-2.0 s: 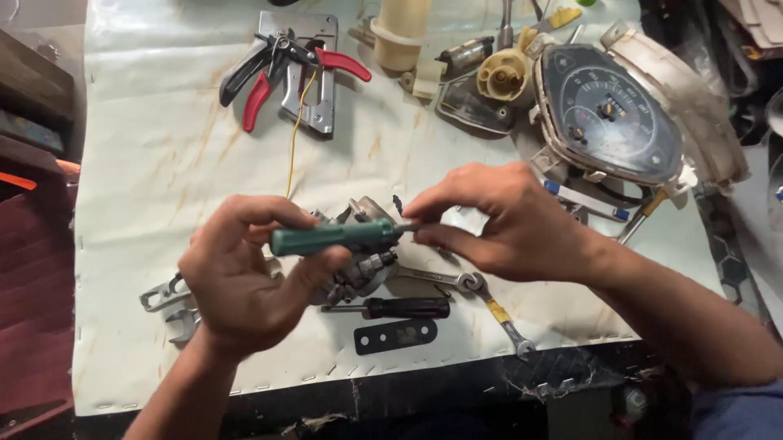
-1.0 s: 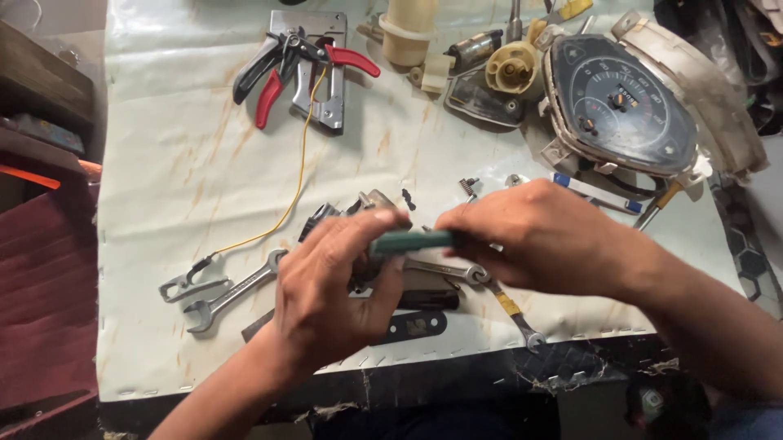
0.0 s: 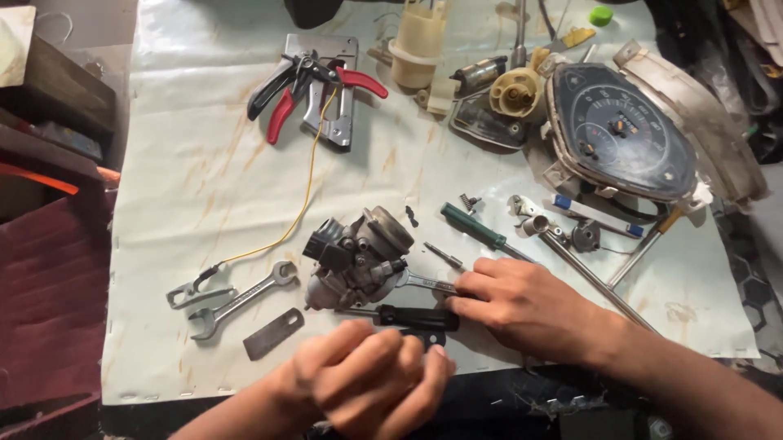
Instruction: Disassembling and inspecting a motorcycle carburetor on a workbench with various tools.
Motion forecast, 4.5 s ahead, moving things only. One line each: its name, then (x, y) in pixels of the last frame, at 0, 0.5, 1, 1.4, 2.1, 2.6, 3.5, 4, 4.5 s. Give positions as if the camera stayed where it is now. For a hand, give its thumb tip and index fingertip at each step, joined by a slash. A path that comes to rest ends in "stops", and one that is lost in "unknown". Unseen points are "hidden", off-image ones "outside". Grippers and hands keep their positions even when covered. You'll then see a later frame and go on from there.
black-handled screwdriver: (401, 317) (401, 317) (401, 317) (401, 317) (401, 317) (401, 317) (405, 307) (416, 359) (183, 339)
left hand: (433, 354)/(434, 350) (436, 347)/(438, 336) (324, 328)/(320, 311) (319, 302)/(301, 304) (331, 270)/(323, 264) (336, 275)/(323, 262) (332, 314)/(309, 299) (398, 375)/(414, 360) (198, 333)/(40, 347)
right hand: (481, 319)/(455, 303) (486, 315)/(477, 309) (483, 313)/(473, 290) (472, 327)/(462, 298) (455, 346)/(439, 309) (457, 351)/(438, 318) (450, 329)/(444, 301) (453, 385)/(463, 366) (394, 311)/(398, 234)

